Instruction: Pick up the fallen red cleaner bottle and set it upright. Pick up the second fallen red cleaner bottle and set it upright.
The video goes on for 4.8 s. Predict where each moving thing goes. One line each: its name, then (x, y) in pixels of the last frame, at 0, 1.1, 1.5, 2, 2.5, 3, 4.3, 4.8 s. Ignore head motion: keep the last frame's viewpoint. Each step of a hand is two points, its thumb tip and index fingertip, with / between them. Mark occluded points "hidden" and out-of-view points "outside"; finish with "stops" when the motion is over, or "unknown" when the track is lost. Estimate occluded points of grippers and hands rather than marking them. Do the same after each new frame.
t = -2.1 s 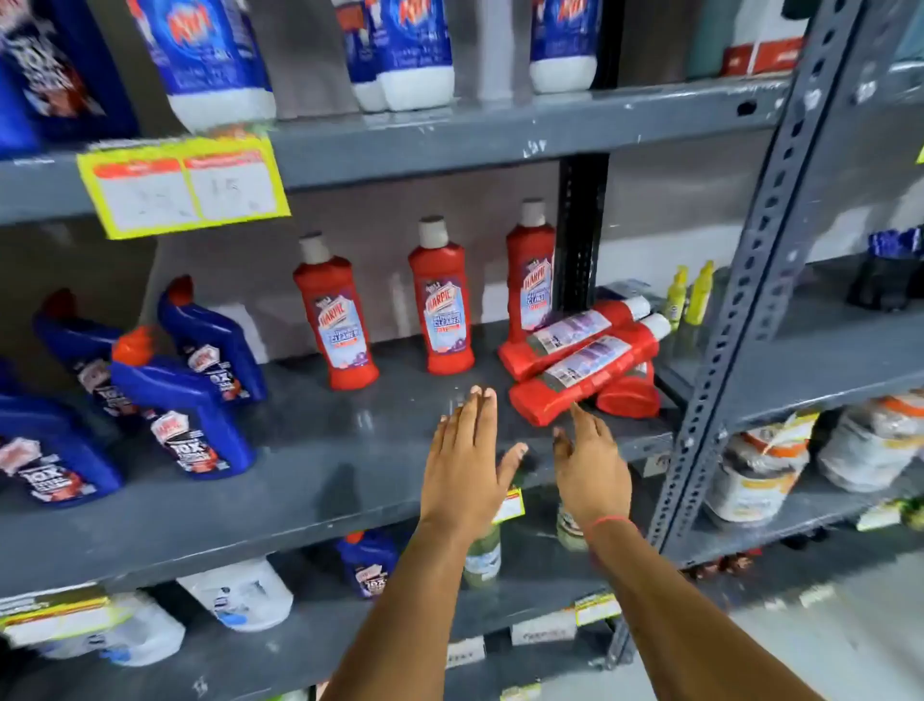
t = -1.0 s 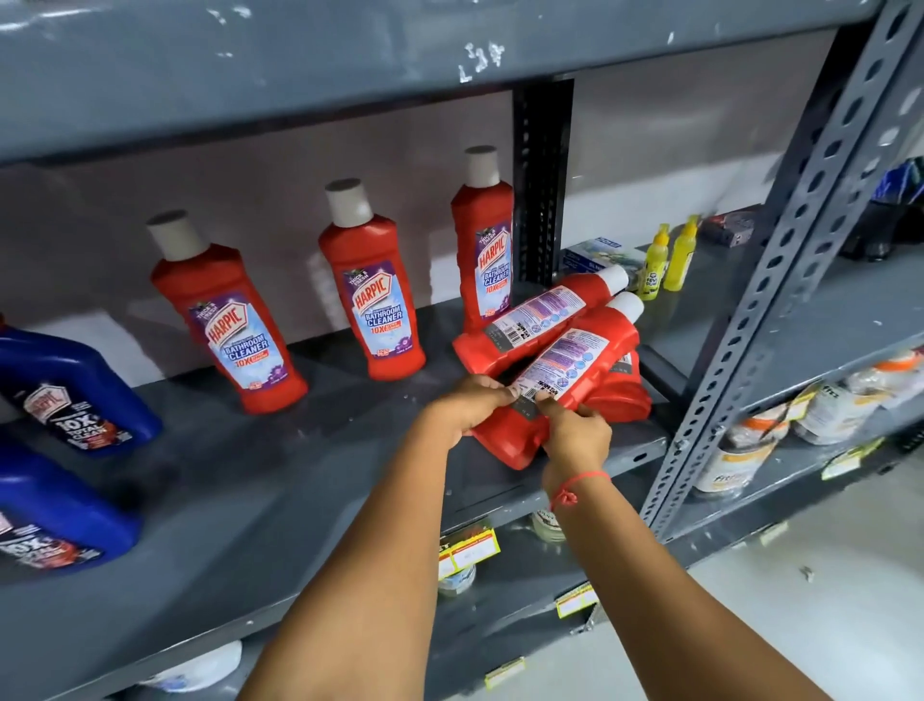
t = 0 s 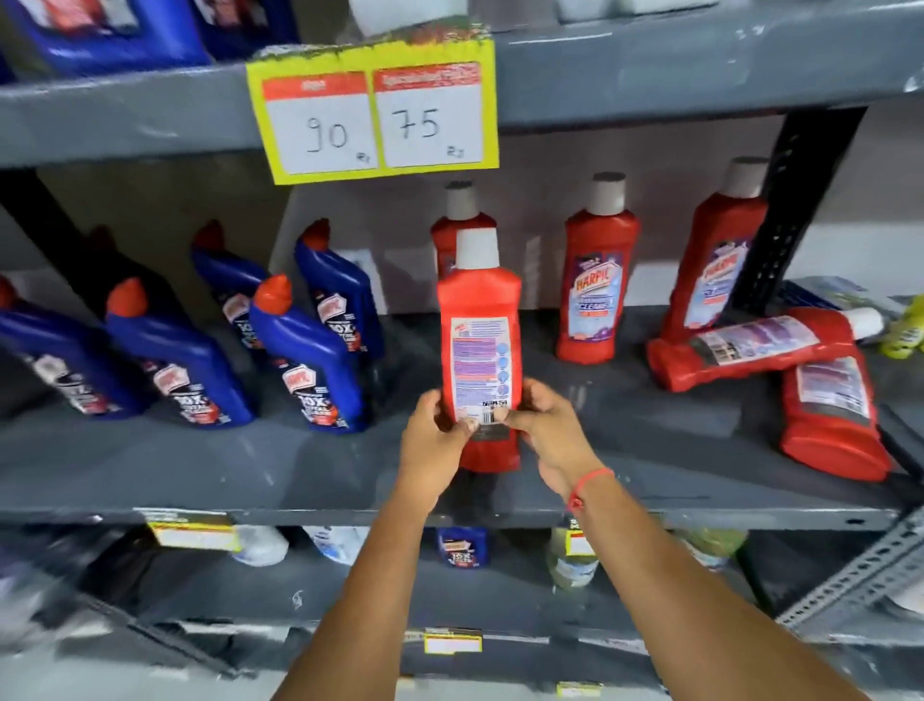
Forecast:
red Harpic cleaner bottle: (481, 358) (460, 347) (453, 351) (458, 354) (449, 351) stops
red Harpic cleaner bottle: (758, 345) (758, 345) (758, 345) (758, 345) (758, 345) (758, 345) (768, 350) (719, 355)
left hand: (474, 418)/(460, 394) (457, 404)/(438, 371) (431, 419)/(439, 407) (439, 397)/(436, 365) (436, 402)/(423, 375) (422, 410)/(424, 401) (672, 358)/(674, 352) (636, 399)/(624, 370)
right hand: (493, 421)/(491, 386) (476, 398)/(485, 375) (464, 416)/(463, 376) (451, 430)/(456, 389) (467, 416)/(461, 383) (507, 416)/(506, 384) (712, 354)/(719, 365) (668, 387)/(688, 373)

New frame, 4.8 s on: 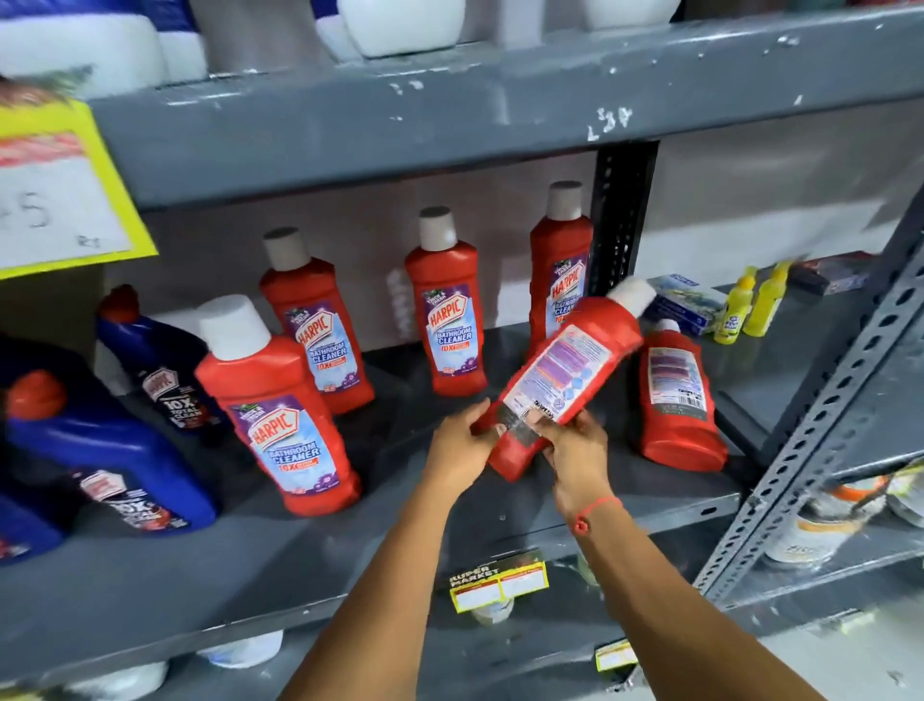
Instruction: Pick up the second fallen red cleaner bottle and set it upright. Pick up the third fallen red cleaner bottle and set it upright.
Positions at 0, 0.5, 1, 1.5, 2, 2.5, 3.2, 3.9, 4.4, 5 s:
red Harpic cleaner bottle: (566, 376) (442, 378) (467, 368) (462, 372) (460, 368) (459, 376) stops
red Harpic cleaner bottle: (677, 395) (677, 395) (677, 395) (677, 395) (677, 395) (677, 395) (677, 395) (677, 391) (666, 394) (616, 354)
left hand: (501, 431)/(489, 401) (457, 454)/(442, 423) (466, 448)/(453, 419) (437, 467)/(451, 432) (454, 463)/(471, 455) (457, 439)/(456, 407) (438, 438)/(422, 422) (657, 412)/(653, 429) (657, 422)/(652, 416) (599, 422)/(596, 388)
right hand: (527, 415)/(543, 398) (445, 435)/(453, 394) (475, 426)/(480, 383) (450, 463)/(490, 405) (456, 468)/(460, 424) (475, 455)/(467, 418) (537, 403)/(528, 387) (676, 405)/(687, 404) (663, 417)/(675, 416) (615, 422)/(635, 387)

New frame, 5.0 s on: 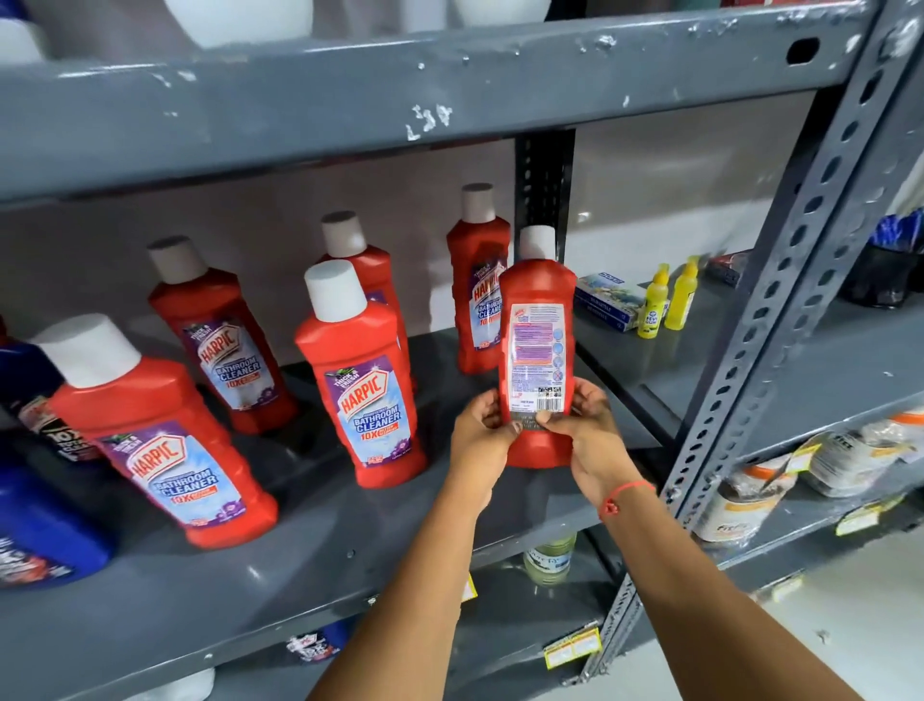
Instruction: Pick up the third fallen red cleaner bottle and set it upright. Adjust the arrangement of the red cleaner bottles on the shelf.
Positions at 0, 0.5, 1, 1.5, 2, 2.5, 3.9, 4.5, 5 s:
red Harpic cleaner bottle: (364, 387) (364, 387) (364, 387) (364, 387) (364, 387) (364, 387) (364, 387) (363, 385) (377, 405)
red Harpic cleaner bottle: (537, 354) (516, 331) (518, 332) (524, 324) (519, 335) (511, 335) (546, 369) stops
left hand: (520, 424)/(517, 390) (503, 401)/(494, 369) (487, 404)/(491, 368) (485, 408)/(504, 397) (516, 398)/(506, 367) (502, 404)/(491, 388) (471, 460)/(470, 457) (374, 464)/(360, 444) (385, 486)/(369, 461)
right hand: (535, 423)/(555, 386) (519, 403)/(537, 357) (522, 404)/(547, 365) (500, 410)/(526, 371) (523, 419)/(510, 378) (512, 418)/(510, 376) (531, 474)/(540, 466) (392, 467)/(396, 436) (408, 489)/(410, 460)

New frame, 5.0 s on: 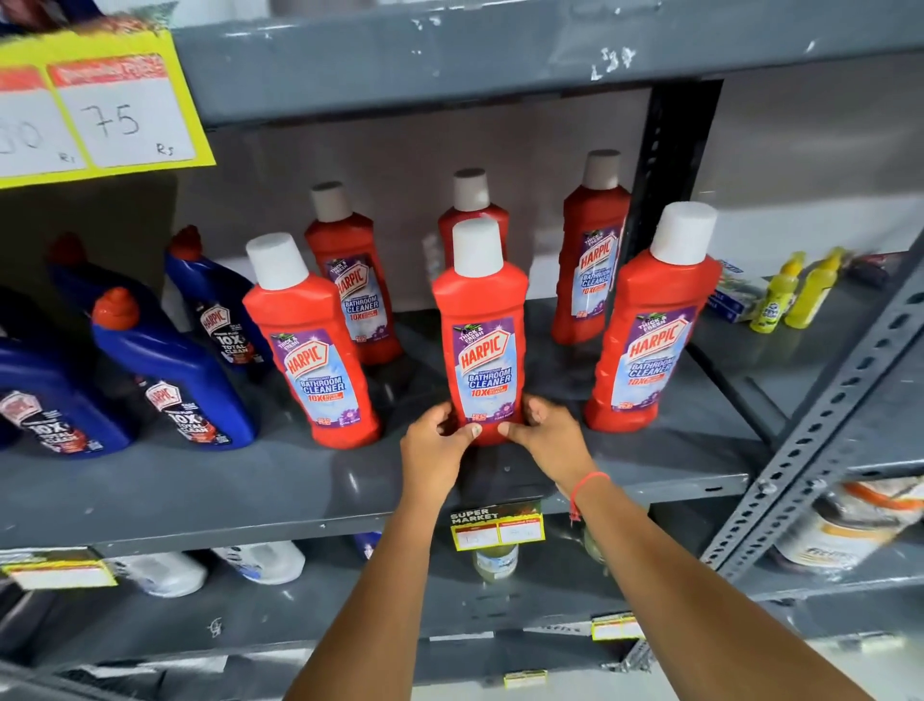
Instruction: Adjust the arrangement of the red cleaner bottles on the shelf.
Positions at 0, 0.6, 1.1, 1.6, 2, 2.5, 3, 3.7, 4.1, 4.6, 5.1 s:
red Harpic cleaner bottle: (313, 356) (313, 356) (320, 350) (319, 366) (317, 372) (321, 373) (318, 371) (308, 370) stops
left hand: (476, 423)/(464, 400) (401, 443)/(398, 432) (332, 425)/(326, 402) (331, 440)/(325, 417) (327, 447)/(319, 424) (328, 448)/(318, 425) (317, 446)/(308, 426) (478, 424)/(470, 412) (468, 425)/(460, 421) (556, 444)/(525, 407) (624, 425)/(612, 403)
right hand: (496, 430)/(499, 407) (487, 455)/(500, 424) (348, 419)/(365, 400) (347, 439)/(361, 426) (342, 444)/(359, 423) (341, 448)/(360, 422) (356, 450)/(371, 420) (486, 426)/(497, 403) (483, 428)/(493, 403) (646, 438)/(666, 418) (627, 420)/(634, 388)

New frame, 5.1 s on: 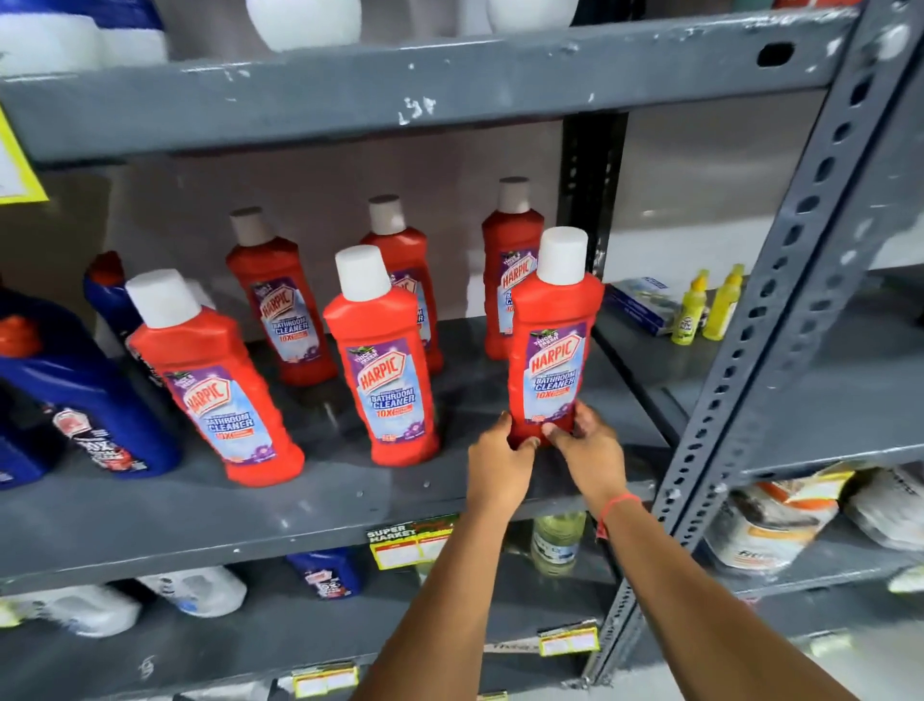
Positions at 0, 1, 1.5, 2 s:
left hand: (536, 437)/(528, 416) (489, 468)/(467, 439) (213, 479)/(167, 461) (241, 466)/(244, 446)
right hand: (544, 432)/(553, 401) (538, 455)/(554, 437) (262, 480)/(312, 434) (261, 464)/(276, 437)

